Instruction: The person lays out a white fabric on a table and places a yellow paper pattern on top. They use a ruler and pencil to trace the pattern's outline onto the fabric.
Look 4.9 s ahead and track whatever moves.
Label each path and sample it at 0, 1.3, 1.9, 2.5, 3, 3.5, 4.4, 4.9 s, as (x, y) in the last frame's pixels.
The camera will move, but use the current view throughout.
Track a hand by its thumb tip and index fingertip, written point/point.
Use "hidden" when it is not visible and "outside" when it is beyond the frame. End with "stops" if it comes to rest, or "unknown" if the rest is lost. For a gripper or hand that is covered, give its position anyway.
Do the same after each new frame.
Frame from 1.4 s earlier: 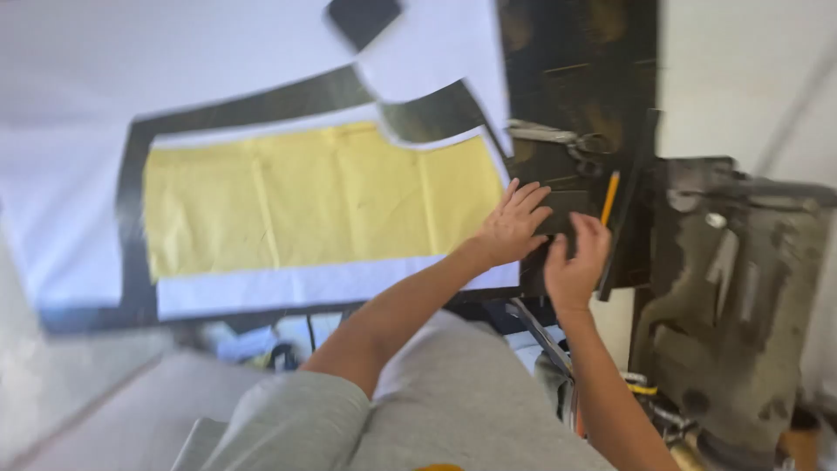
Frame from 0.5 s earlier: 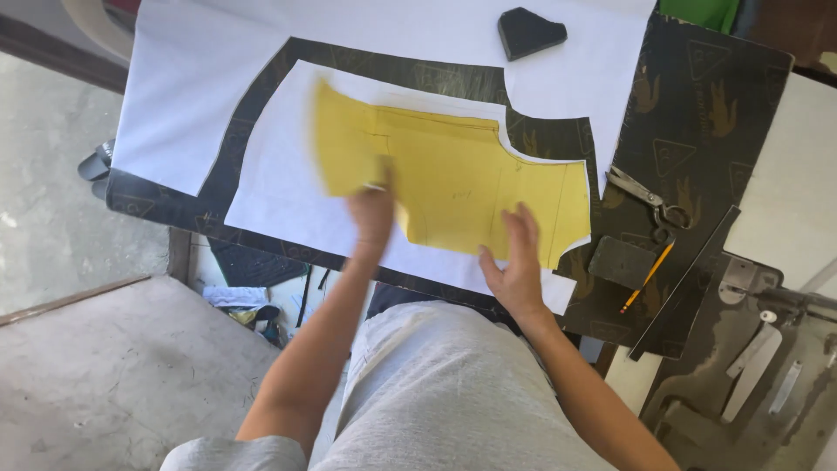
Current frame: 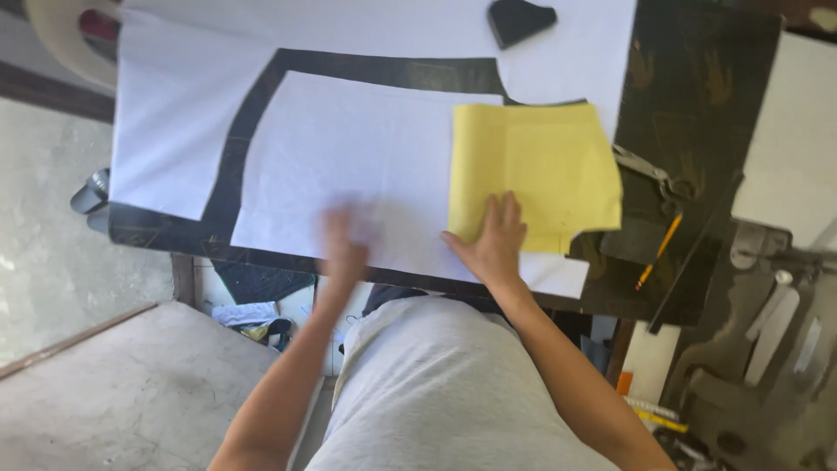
yellow paper pattern: (530, 173) (715, 193) stops
cut white fabric piece: (379, 177) (416, 195) (398, 176) (379, 190) (406, 187) (400, 181) stops
orange pencil: (659, 251) (659, 251) (659, 251) (656, 280) (663, 289) (644, 279) (608, 184) (658, 197)
left hand: (359, 242)/(347, 200) (260, 248)/(240, 241) (217, 204)/(205, 186) (248, 201)/(230, 183) (498, 221)/(504, 204) (525, 182)/(523, 166) (534, 182)/(529, 164) (540, 196)/(536, 196)
right hand: (444, 240)/(492, 198) (565, 290)/(587, 260) (559, 242)/(556, 237) (638, 299)/(648, 293) (647, 316)/(656, 313) (624, 277)/(626, 274) (588, 181)/(584, 184) (635, 189)/(628, 183)

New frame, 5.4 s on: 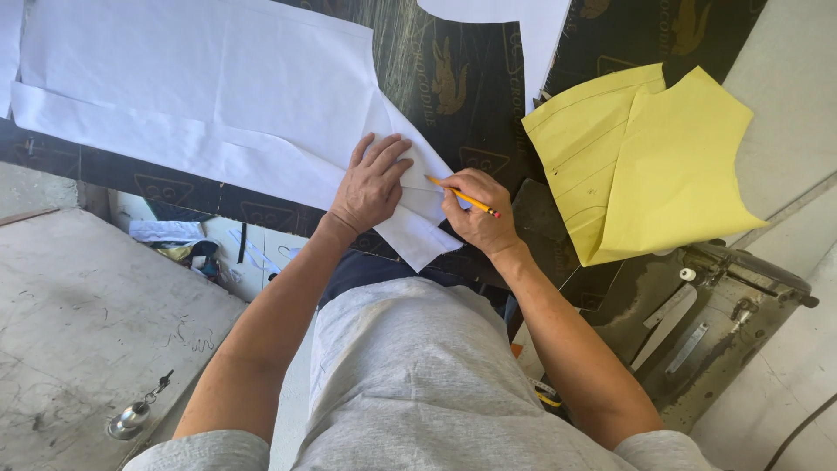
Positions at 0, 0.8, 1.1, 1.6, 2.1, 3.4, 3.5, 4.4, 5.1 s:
cut white fabric piece: (242, 111) (255, 105) (274, 108) (242, 74) (297, 87) (349, 127) (338, 129) outside hidden
large white fabric sheet: (510, 13) (510, 13) (510, 13) (510, 13) (510, 13) (510, 13) (510, 13) (510, 13) outside
orange pencil: (464, 196) (395, 226) (402, 233) (454, 106) (230, 167) (497, 249) (512, 253) (639, 319) hidden
left hand: (396, 177)/(410, 163) (356, 145)/(360, 118) (167, 146)/(156, 114) (108, 10)/outside (61, 16)/(46, 10) (372, 202)/(369, 152) (348, 168)/(347, 147) (792, 109)/(780, 71) (5, 60)/outside
right hand: (446, 188)/(438, 184) (394, 249)/(412, 208) (425, 236)/(420, 230) (468, 140)/(484, 121) (288, 189)/(277, 177) (483, 252)/(477, 246) (491, 259)/(486, 251) (587, 332)/(607, 318) (369, 92)/(382, 72)

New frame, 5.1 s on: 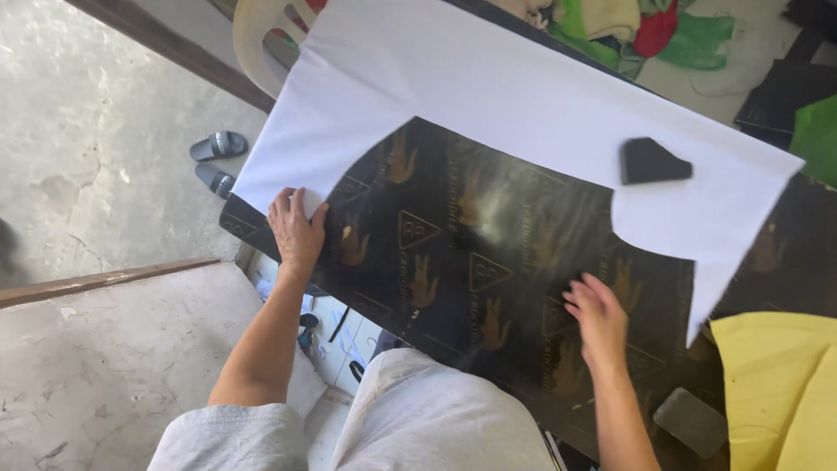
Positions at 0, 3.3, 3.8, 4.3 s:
large white fabric sheet: (504, 92) (472, 180) (490, 168) (537, 100)
left hand: (323, 206)/(305, 192) (242, 248)/(253, 246) (164, 72)/(176, 102) (154, 31)/(173, 64)

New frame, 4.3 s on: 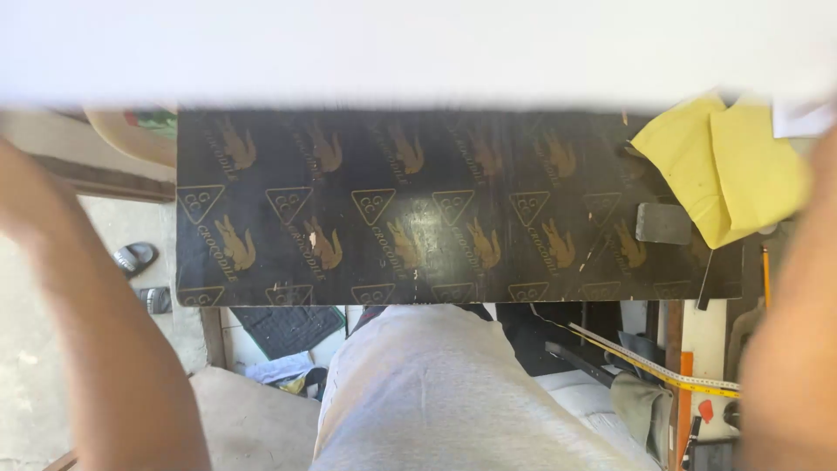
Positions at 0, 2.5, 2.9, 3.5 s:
large white fabric sheet: (418, 52) (427, 125) (430, 121) (410, 152)
left hand: (39, 125)/(75, 152) (274, 171)/(280, 158) unknown
right hand: (820, 71)/(814, 59) (684, 68)/(685, 74) (606, 55)/(606, 43) (543, 290)/(547, 291)

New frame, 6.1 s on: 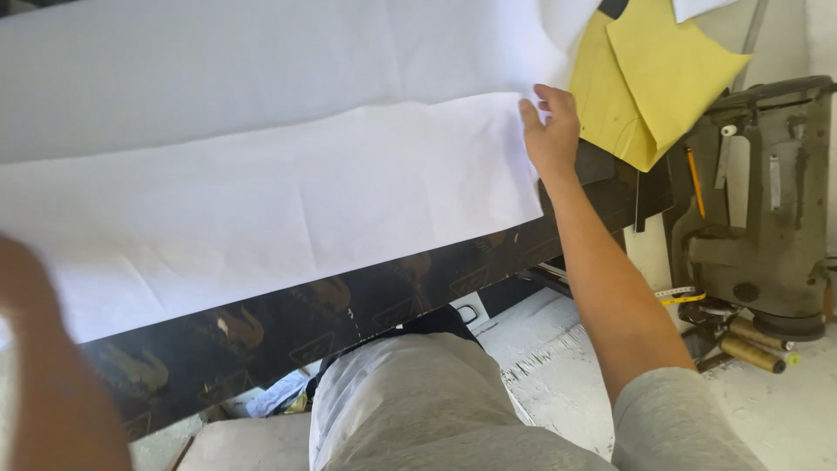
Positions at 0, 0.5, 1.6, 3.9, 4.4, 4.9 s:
yellow paper pattern: (651, 79) (651, 79) (651, 79) (651, 79) (700, 62) (511, 146)
large white fabric sheet: (288, 150) (335, 114) (326, 188) (405, 149) stops
right hand: (529, 104)/(535, 90) (565, 57)/(562, 64) (491, 169)/(486, 135) (663, 140)/(687, 152) (763, 71)/(768, 71) (557, 266)/(555, 252)

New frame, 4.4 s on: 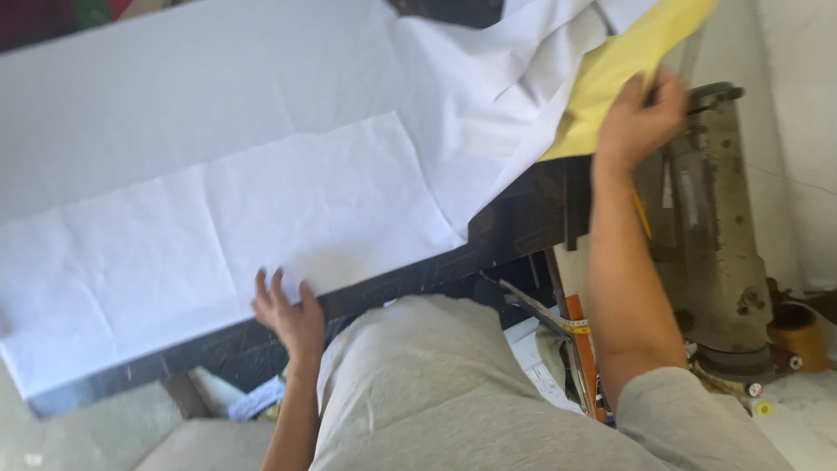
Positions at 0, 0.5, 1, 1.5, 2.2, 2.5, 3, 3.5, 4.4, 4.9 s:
yellow paper pattern: (615, 79) (377, 146) (239, 192) (306, 190) (267, 235) (255, 243) (230, 258) stops
large white fabric sheet: (249, 164) (249, 164) (249, 164) (249, 164) (249, 164) (249, 164) (200, 181) (160, 199) (175, 162) (185, 170)
left hand: (303, 286)/(281, 272) (280, 240)/(342, 229) (191, 261)/(246, 260) (239, 265)/(236, 263) (158, 323)/(152, 328) (140, 331)/(133, 337) (31, 379)/(27, 402) (25, 366)/(28, 381) (22, 385)/(14, 376) outside
right hand: (639, 81)/(642, 81) (244, 251)/(248, 237) (287, 220)/(278, 212) (341, 231)/(377, 203) (424, 216)/(438, 218) (423, 237)/(431, 238) (443, 236)/(459, 229) (443, 229)/(454, 229) (449, 235)/(453, 237) (455, 244)/(456, 240)

